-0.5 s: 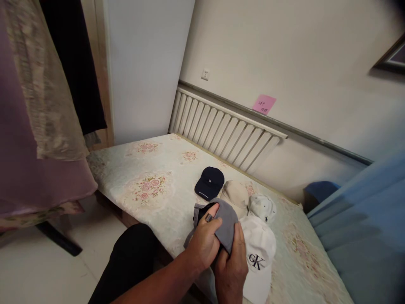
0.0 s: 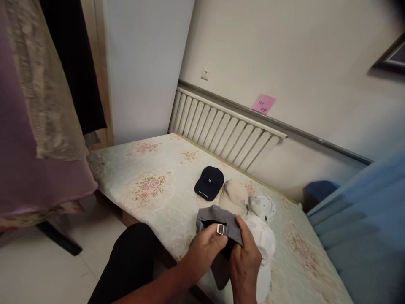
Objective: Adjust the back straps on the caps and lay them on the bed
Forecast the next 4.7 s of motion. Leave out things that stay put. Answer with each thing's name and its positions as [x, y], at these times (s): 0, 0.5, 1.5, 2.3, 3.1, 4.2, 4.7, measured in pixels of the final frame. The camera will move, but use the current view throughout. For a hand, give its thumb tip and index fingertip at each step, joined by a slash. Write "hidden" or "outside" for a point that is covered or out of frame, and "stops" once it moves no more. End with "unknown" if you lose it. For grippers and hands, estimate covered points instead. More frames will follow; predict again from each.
gray baseball cap: [220, 230] [219, 239] [210, 246] [208, 250] [202, 252] [197, 253] [199, 264]
left hand: [225, 233]/[229, 229] [193, 228]/[196, 210] [207, 211]/[213, 211] [214, 227]/[214, 230] [187, 233]/[189, 226] [219, 240]/[218, 240] [211, 238]/[213, 235]
right hand: [240, 241]/[237, 219] [241, 242]/[237, 220] [237, 234]/[232, 223] [221, 237]/[217, 229] [226, 249]/[222, 241] [216, 246]/[212, 242] [216, 246]/[209, 245]

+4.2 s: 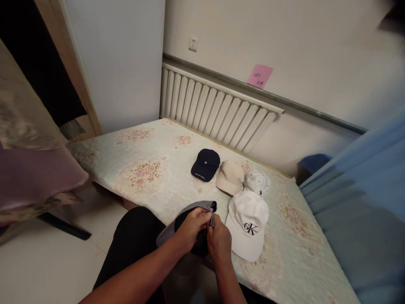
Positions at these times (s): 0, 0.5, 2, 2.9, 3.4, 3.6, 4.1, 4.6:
gray baseball cap: [193, 228] [195, 236] [192, 233] [191, 235] stops
left hand: [212, 214]/[212, 215] [205, 214]/[208, 211] [209, 216]/[207, 213] [206, 216]/[204, 211] [206, 217]/[203, 214] [206, 217]/[203, 214] [202, 204]/[205, 217] [201, 210]/[199, 215]
right hand: [211, 220]/[208, 217] [210, 220]/[204, 220] [209, 216]/[204, 208] [208, 221]/[205, 216] stops

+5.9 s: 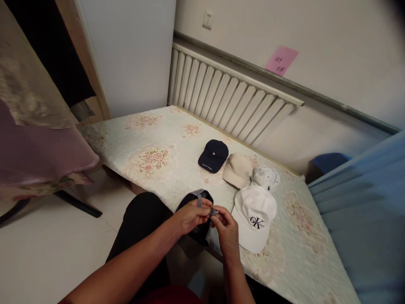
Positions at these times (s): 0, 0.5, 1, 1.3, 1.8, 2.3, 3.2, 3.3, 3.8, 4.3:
gray baseball cap: [196, 225] [196, 226] [196, 228] [197, 226] [213, 192] [206, 182] [197, 181] [197, 181] [200, 180] [200, 181]
left hand: [212, 212]/[211, 205] [212, 213]/[210, 208] [211, 216]/[211, 209] [215, 211]/[213, 205] [241, 176]/[239, 170] [220, 183]/[219, 178] [222, 197]/[226, 193] [223, 196]/[225, 192] [220, 196]/[223, 189] [218, 199]/[221, 192]
right hand: [212, 217]/[213, 209] [211, 217]/[211, 210] [212, 217]/[211, 211] [215, 213]/[214, 207] [241, 178]/[242, 170] [221, 185]/[223, 177] [226, 193]/[225, 198] [227, 194]/[227, 199] [237, 195]/[238, 197] [236, 197]/[239, 200]

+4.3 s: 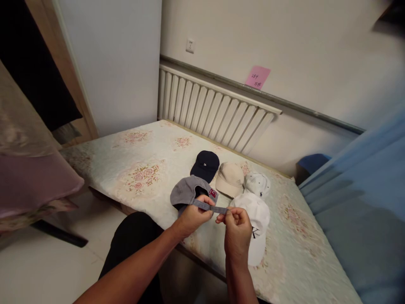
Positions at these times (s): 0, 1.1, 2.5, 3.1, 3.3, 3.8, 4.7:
gray baseball cap: [191, 196] [202, 197] [203, 197] [207, 200] [208, 200] [212, 201] [219, 206]
left hand: [210, 214]/[213, 206] [195, 192]/[205, 187] [198, 193]/[210, 189] [218, 216]/[216, 207] [219, 216]/[216, 210] [220, 212]/[219, 207] [222, 216]/[222, 212]
right hand: [227, 209]/[230, 212] [212, 224]/[208, 222] [233, 214]/[233, 211] [230, 214]/[231, 213] [230, 215]/[231, 213] [221, 219]/[223, 215] [224, 220]/[221, 214]

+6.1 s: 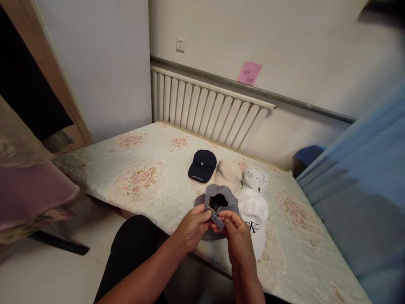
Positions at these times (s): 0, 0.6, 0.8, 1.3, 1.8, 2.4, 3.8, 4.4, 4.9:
gray baseball cap: [216, 207] [216, 205] [215, 205] [217, 207] [216, 207] [207, 200] [186, 185] [187, 188] [188, 189]
left hand: [214, 212]/[214, 213] [218, 217]/[217, 213] [217, 218]/[216, 214] [214, 217]/[211, 192] [212, 220]/[212, 223] [209, 214]/[210, 205] [204, 182]/[205, 179] [202, 185]/[204, 182] [200, 187]/[203, 184]
right hand: [223, 216]/[218, 215] [219, 218]/[218, 218] [218, 217]/[217, 220] [217, 221]/[216, 224] [214, 225]/[216, 227] [212, 211]/[213, 207] [206, 188]/[204, 187] [204, 185]/[206, 186] [202, 185]/[204, 188]

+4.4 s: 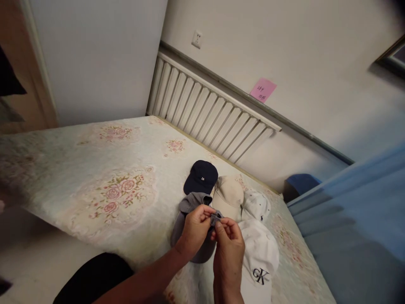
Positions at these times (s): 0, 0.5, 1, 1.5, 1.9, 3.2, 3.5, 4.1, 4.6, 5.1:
left hand: [214, 218]/[215, 213] [208, 219]/[212, 215] [205, 221]/[212, 217] [205, 224]/[211, 223] [209, 224]/[213, 223] [210, 223]/[211, 223] [211, 224]/[211, 224] [211, 224]/[212, 225] [210, 227]/[211, 226] [210, 228]/[211, 227]

